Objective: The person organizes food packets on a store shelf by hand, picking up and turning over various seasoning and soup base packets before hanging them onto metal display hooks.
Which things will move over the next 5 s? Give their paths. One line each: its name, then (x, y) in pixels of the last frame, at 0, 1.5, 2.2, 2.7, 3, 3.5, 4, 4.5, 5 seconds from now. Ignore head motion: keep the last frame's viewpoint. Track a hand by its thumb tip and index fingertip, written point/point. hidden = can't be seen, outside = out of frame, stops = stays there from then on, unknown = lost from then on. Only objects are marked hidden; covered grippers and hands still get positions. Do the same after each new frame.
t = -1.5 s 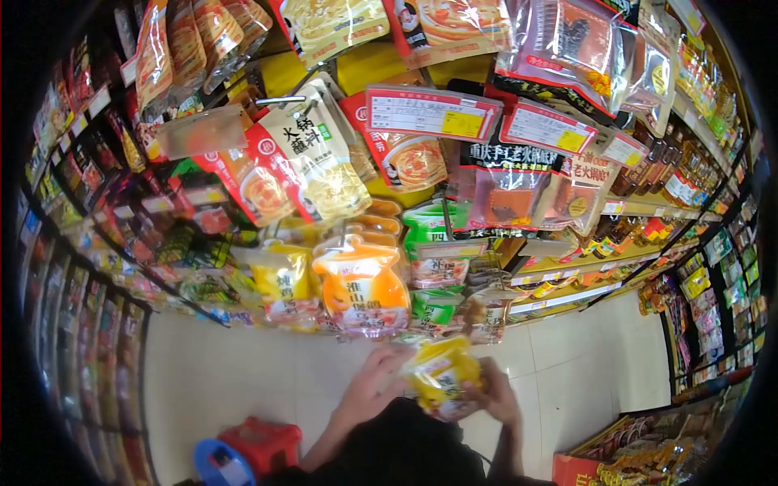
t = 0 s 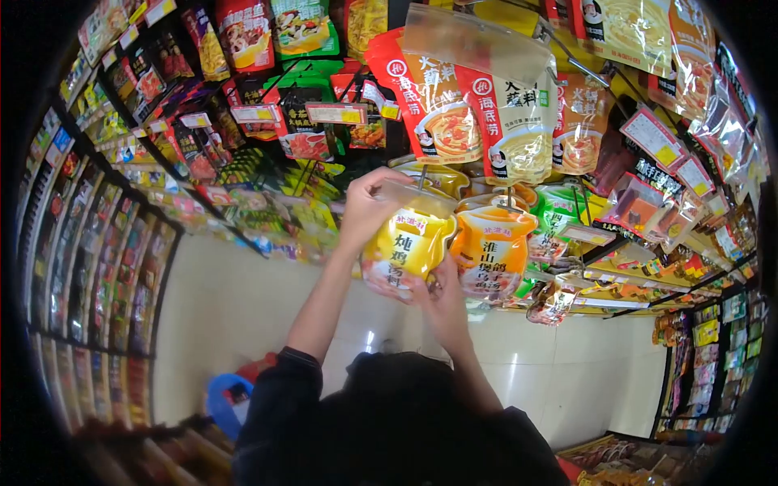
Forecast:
orange and red dipping sauce packet: (579, 126) (598, 176) (456, 179) (446, 129) (441, 126) (436, 129) (429, 111) stops
cream and red dipping sauce packet: hidden hidden (584, 123) (584, 123) (584, 123) (584, 123) (584, 123) (580, 116) (591, 150)
left hand: (407, 200)/(409, 182) (368, 244)/(360, 220) (451, 126)/(453, 94) (433, 61)/(441, 37) (428, 55)/(438, 38) (433, 60)/(436, 43) (417, 45)/(418, 28) (436, 162)/(448, 135) (443, 348)/(459, 344)
right hand: (417, 279)/(436, 248) (639, 173)/(624, 172) (493, 167)/(493, 129) (482, 109)/(488, 59) (477, 100)/(485, 48) (478, 115)/(490, 53) (471, 105)/(474, 78) (590, 122)/(609, 110) (615, 135)/(624, 136)

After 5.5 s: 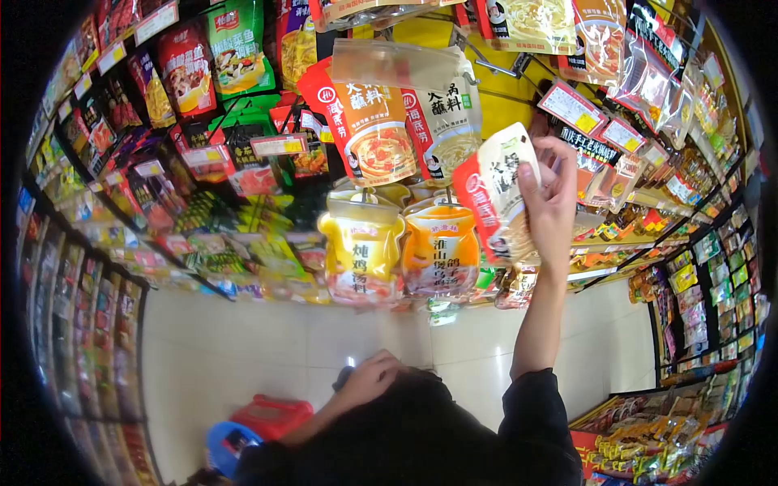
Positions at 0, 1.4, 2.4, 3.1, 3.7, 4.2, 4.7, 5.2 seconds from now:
cream and red dipping sauce packet: (501, 197) (444, 138) (444, 138) (444, 138) hidden hidden hidden hidden
left hand: (394, 374)/(405, 369) (358, 392)/(360, 391) (312, 363)/(320, 370) (248, 349)/(255, 361) (167, 310)/(171, 308) (125, 266)/(127, 285) (120, 295)/(122, 299) (120, 307)/(123, 308)
right hand: (525, 165)/(533, 144) (450, 287)/(445, 283) (320, 378)/(308, 375) (223, 338)/(221, 360) (145, 298)/(144, 308) (126, 264)/(124, 278) (132, 264)/(130, 276) (100, 230)/(101, 231)

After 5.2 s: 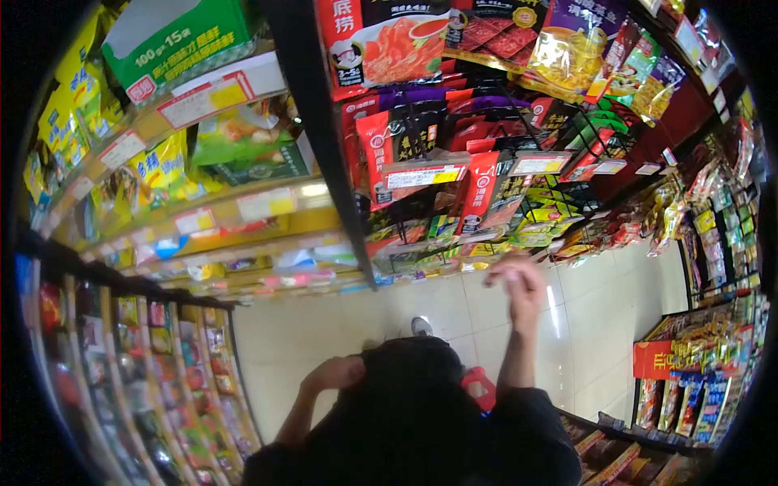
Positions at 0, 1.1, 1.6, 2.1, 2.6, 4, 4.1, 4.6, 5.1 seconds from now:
small black clear-oil hotpot base packet: (496, 192) (496, 192) (496, 192) (496, 192) (496, 192) (526, 266) (520, 280) (498, 293) (485, 299)
left hand: (359, 374)/(361, 373) (379, 360)/(377, 357) (390, 356)/(386, 353) (396, 353)/(395, 349) (412, 336)/(410, 334) (516, 271)/(506, 238) (513, 265)/(507, 243) (487, 273)/(480, 264) (472, 276)/(465, 271)

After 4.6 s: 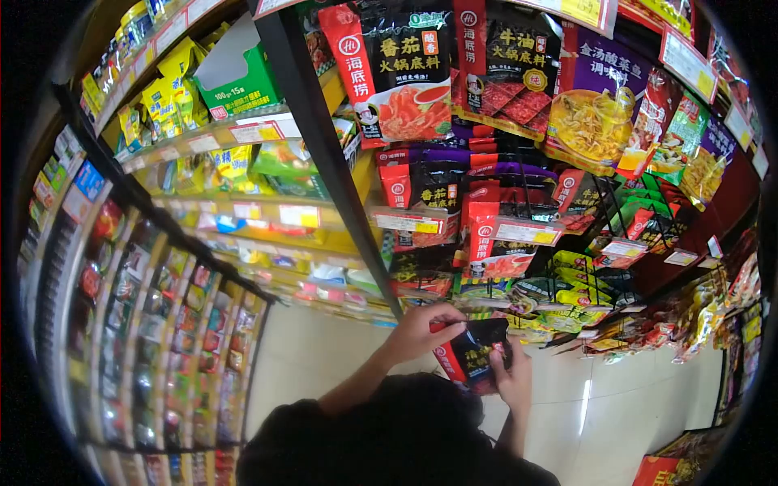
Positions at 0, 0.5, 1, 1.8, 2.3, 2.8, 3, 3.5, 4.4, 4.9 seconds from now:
small black clear-oil hotpot base packet: (472, 354) (458, 356) (449, 364) (511, 275) (512, 271) (510, 260) (513, 266) (510, 260) (508, 255) (505, 252)
left hand: (461, 329)/(460, 320) (449, 328)/(446, 323) (446, 339)/(443, 333) (513, 231)/(511, 215) (504, 237)/(507, 215) (502, 229)/(505, 214) (503, 230)/(508, 216) (508, 227)/(514, 209) (501, 224)/(510, 208) (503, 211)/(507, 207)
right hand: (493, 353)/(504, 330) (478, 353)/(486, 337) (468, 361)/(474, 353) (538, 264)/(540, 255) (533, 263)/(535, 257) (523, 262)/(529, 254) (528, 267)/(537, 258) (536, 259)/(543, 246) (533, 260)/(540, 248) (523, 290)/(531, 289)

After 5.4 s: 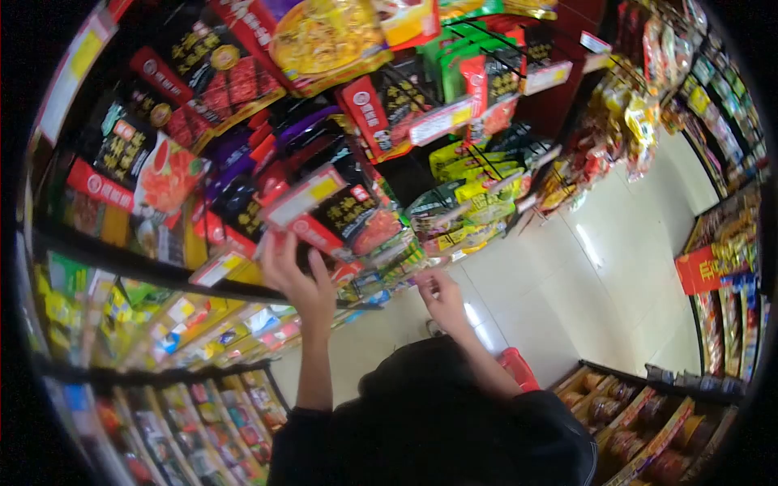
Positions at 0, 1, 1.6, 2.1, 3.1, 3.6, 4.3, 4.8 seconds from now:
large black and red tomato hotpot base packet: (134, 162) (131, 168) (144, 153) (147, 160) (161, 229) (186, 150) (177, 127) (177, 140)
large black and red beef-tallow hotpot base packet: (207, 70) (204, 72) (254, 47) (240, 53) (434, 270) (473, 262) (483, 251) (489, 263)
left hand: (314, 252)/(290, 234) (149, 226)/(99, 218) (147, 172)/(93, 202) (112, 175)/(105, 170) (82, 246)/(72, 215) (116, 150)/(100, 108) (110, 128)/(95, 99) (119, 121)/(110, 89)
right hand: (421, 287)/(418, 280) (205, 62)/(224, 49) (226, 12)/(238, 4) (203, 4)/outside (436, 197)/(398, 147) (475, 215)/(447, 171) (481, 214)/(459, 177) (490, 222)/(473, 186)

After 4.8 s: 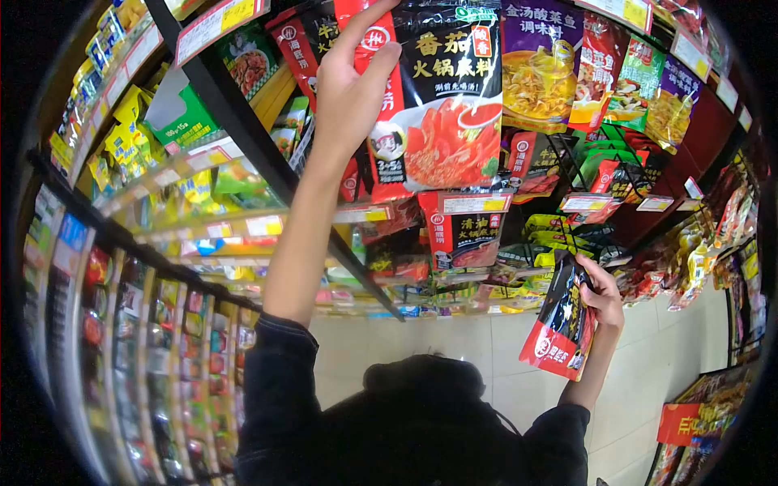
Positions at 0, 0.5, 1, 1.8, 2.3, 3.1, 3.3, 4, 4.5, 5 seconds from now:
large black and red tomato hotpot base packet: (428, 95) (389, 46) hidden hidden hidden (365, 30) (365, 30) hidden hidden hidden
large black and red beef-tallow hotpot base packet: (562, 320) (526, 274) (333, 121) (326, 98) (335, 97) (342, 76) (339, 68) (331, 75) (325, 80) hidden
small black and red tomato hotpot base packet: (371, 202) (371, 202) (371, 202) (371, 202) (371, 202) (371, 202) (370, 200) (368, 196) (377, 228) (366, 298)
left hand: (401, 38)/(394, 1) (407, 40)/outside (301, 315)/(292, 299) (292, 106)/(255, 59) (281, 106)/(238, 55) (292, 94)/(281, 53) (298, 192)/(298, 151) (385, 242)/(352, 217) (361, 243)/(353, 237) (331, 319)/(331, 310)
right hand: (578, 290)/(575, 258) (560, 251)/(568, 203) (349, 76)/(302, 37) (344, 73)/(307, 29) (338, 75)/(309, 31) (349, 70)/(328, 29) (353, 63)/(346, 11) (441, 314)/(432, 308) (459, 340)/(452, 335) (442, 317)/(455, 289)

